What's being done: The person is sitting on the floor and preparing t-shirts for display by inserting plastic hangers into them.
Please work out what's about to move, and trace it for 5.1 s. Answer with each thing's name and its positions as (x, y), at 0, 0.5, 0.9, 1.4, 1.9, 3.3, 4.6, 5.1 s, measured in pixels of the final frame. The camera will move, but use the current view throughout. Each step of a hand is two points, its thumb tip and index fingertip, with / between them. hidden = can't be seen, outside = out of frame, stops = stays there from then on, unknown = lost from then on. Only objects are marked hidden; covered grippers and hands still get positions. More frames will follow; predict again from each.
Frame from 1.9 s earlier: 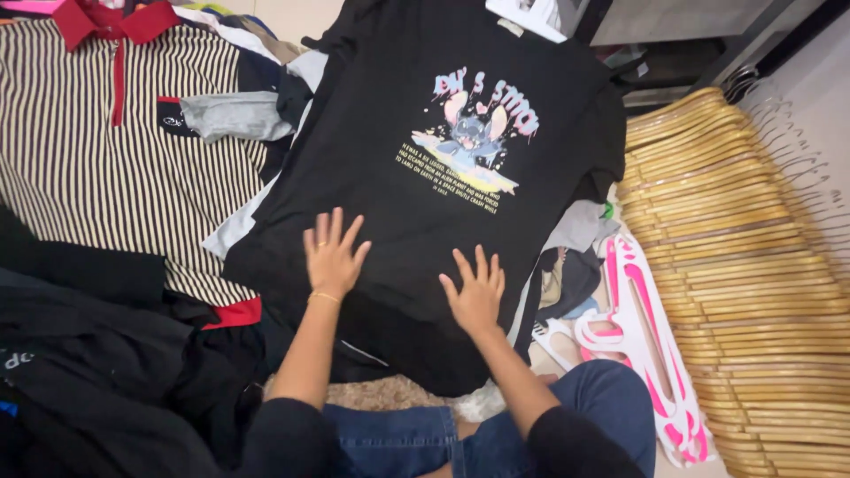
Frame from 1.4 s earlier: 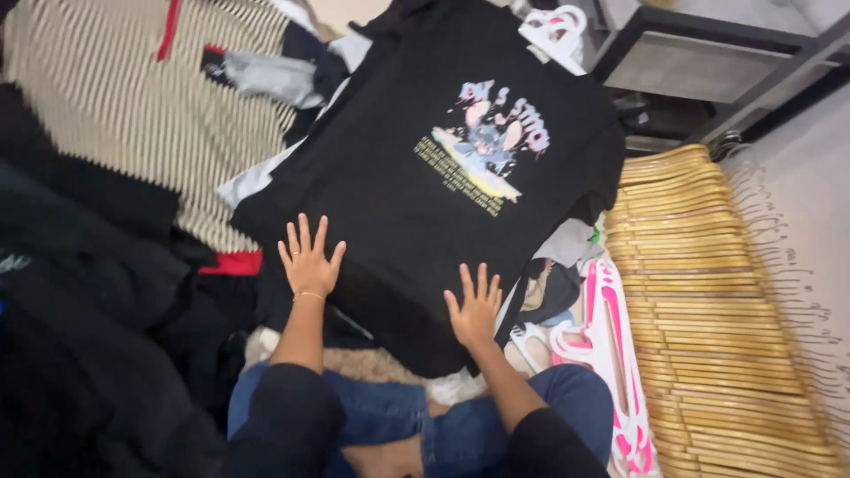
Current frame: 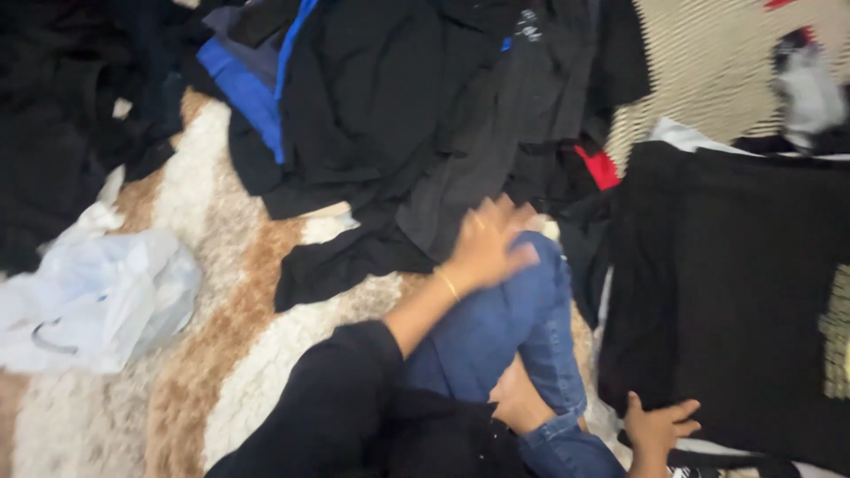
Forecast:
black t-shirt with red and yellow graphic: (365, 86) (381, 79) (415, 93) (425, 120) (475, 251) (471, 270) (467, 258) (481, 301)
left hand: (525, 252)/(524, 214) (350, 171)/(349, 165) (471, 271)/(474, 267) (424, 265)/(438, 217) (369, 430)/(363, 395) (432, 235)/(419, 206) (430, 229)/(417, 201) (414, 204)/(392, 184)
right hand: (636, 396)/(701, 409) (617, 388)/(685, 403) (450, 285)/(485, 240) (438, 273)/(462, 243) (776, 382)/(747, 369) (529, 190)/(530, 189) (542, 153)/(545, 152) unknown

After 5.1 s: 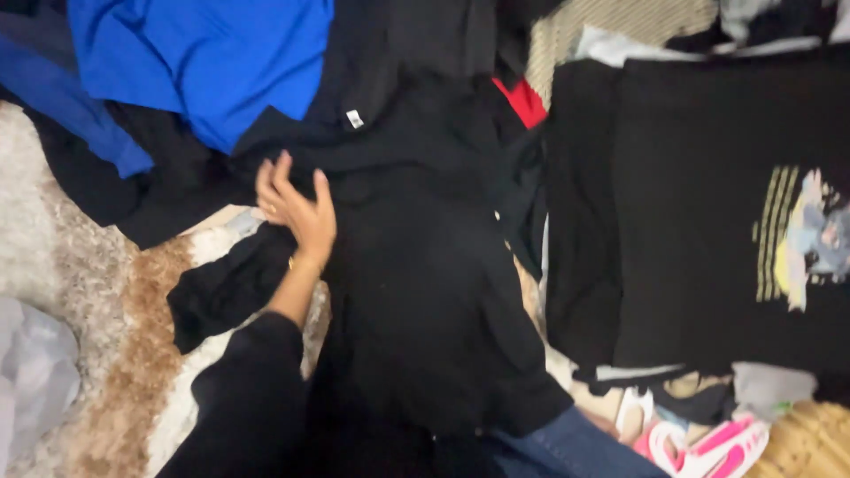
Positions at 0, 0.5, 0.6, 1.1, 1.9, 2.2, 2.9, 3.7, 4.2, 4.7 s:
black t-shirt with red and yellow graphic: (418, 259) (430, 257) (433, 255) (466, 316) (648, 353) (794, 264) (760, 268) (744, 273) (744, 276) (751, 277)
left hand: (322, 171)/(289, 154) (309, 159)/(288, 145) (310, 161)/(298, 148) (511, 274)/(544, 208) (628, 230)/(621, 216) (829, 137)/outside (665, 327)/(675, 300) (581, 234)/(572, 217) (561, 252)/(561, 231) (556, 223)/(556, 223)

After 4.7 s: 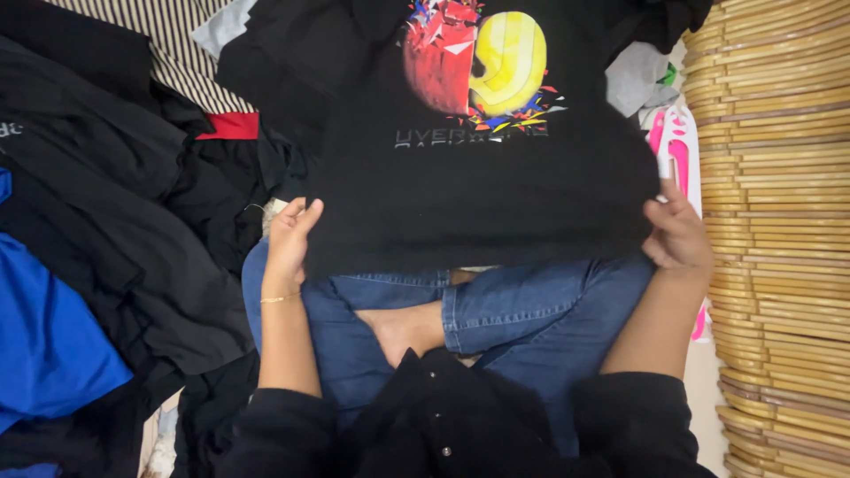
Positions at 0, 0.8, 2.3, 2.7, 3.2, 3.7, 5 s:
white plastic hanger: (675, 166) (680, 202) (786, 194) (550, 127) (501, 133) (540, 95) (455, 301)
left hand: (316, 207)/(319, 206) (443, 263)/(441, 236) (428, 268)/(426, 255) (423, 257)/(417, 257) (419, 224)/(419, 225) (425, 243)/(421, 237) (424, 225)/(422, 217)
right hand: (654, 208)/(660, 175) (679, 220)/(691, 215) (747, 282)/(741, 271) (633, 168)/(634, 177) (554, 159)/(563, 176) (601, 140)/(594, 165) (513, 329)/(516, 356)

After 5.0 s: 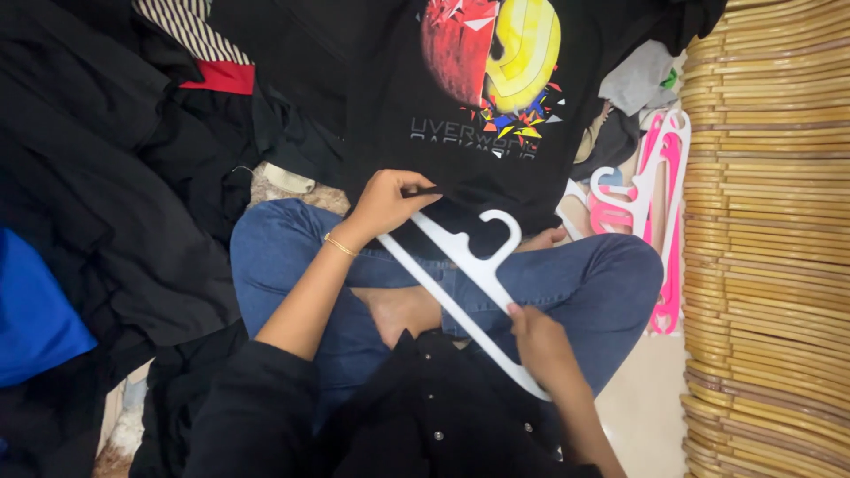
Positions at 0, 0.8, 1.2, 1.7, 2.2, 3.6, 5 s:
black t-shirt with red and yellow graphic: (481, 80) (477, 81) (481, 64) (490, 74) (484, 228) (470, 206) (472, 205)
white plastic hanger: (458, 279) (720, 137) (616, 70) (643, 78) (692, 224) (606, 34) outside
left hand: (432, 199)/(430, 192) (380, 165)/(356, 143) (373, 148)/(355, 144) (338, 149)/(342, 148) (327, 347)/(321, 335) (397, 10)/outside outside
right hand: (515, 308)/(514, 336) (668, 217)/(663, 234) (569, 138)/(575, 144) (607, 162)/(617, 167) (660, 317)/(675, 341) (661, 98)/(663, 79) (553, 22)/(580, 27)

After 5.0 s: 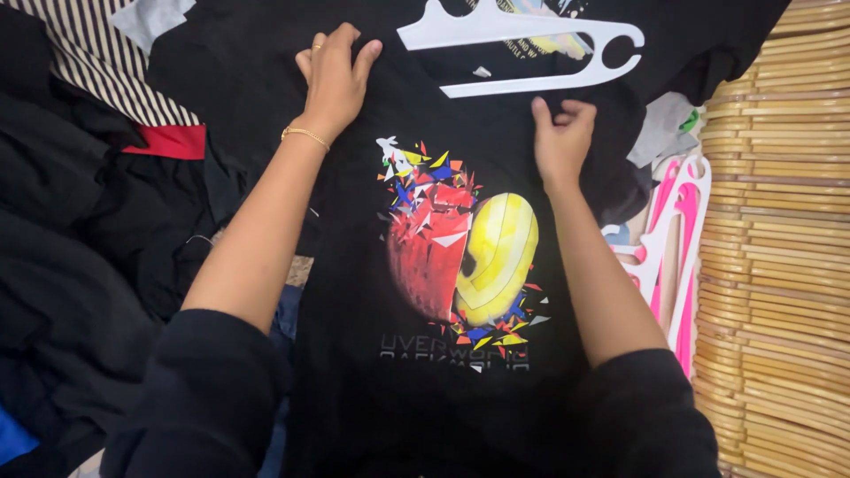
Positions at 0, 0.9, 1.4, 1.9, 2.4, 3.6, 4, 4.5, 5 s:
black t-shirt with red and yellow graphic: (461, 272) (464, 267) (463, 267) (463, 263) (457, 266) (450, 281) (459, 288) (472, 287) (462, 245)
white plastic hanger: (498, 46) (481, 58) (484, 79) (483, 82) (450, 76) stops
left hand: (377, 46)/(361, 43) (364, 54)/(353, 56) (376, 67)/(365, 62) (377, 72)/(365, 71) (356, 57)/(337, 14) (319, 261)/(311, 222) (325, 283)/(306, 252) (307, 165)/(277, 160) (292, 160)/(290, 159)
right hand: (538, 104)/(566, 107) (577, 95)/(575, 94) (616, 100)/(614, 100) (621, 91)/(625, 98) (559, 119)/(561, 96) (595, 289)/(609, 292) (624, 340)/(660, 332) (587, 303)/(604, 298) (564, 231)/(585, 235)

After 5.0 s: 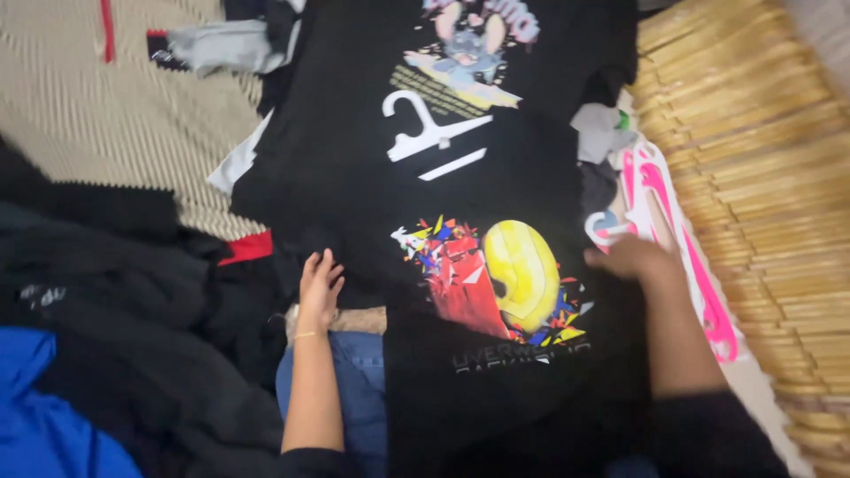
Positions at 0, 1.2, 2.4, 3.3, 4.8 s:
black t-shirt with red and yellow graphic: (494, 295) (494, 297) (489, 304) (488, 300) (471, 300)
left hand: (324, 255)/(322, 252) (321, 252)/(314, 251) (324, 266)/(301, 274) (303, 274)/(294, 278) (322, 248)/(287, 242)
right hand: (590, 258)/(614, 257) (573, 176)/(563, 178) (574, 230)/(607, 207) (570, 216)/(587, 198) (513, 128)/(526, 114)

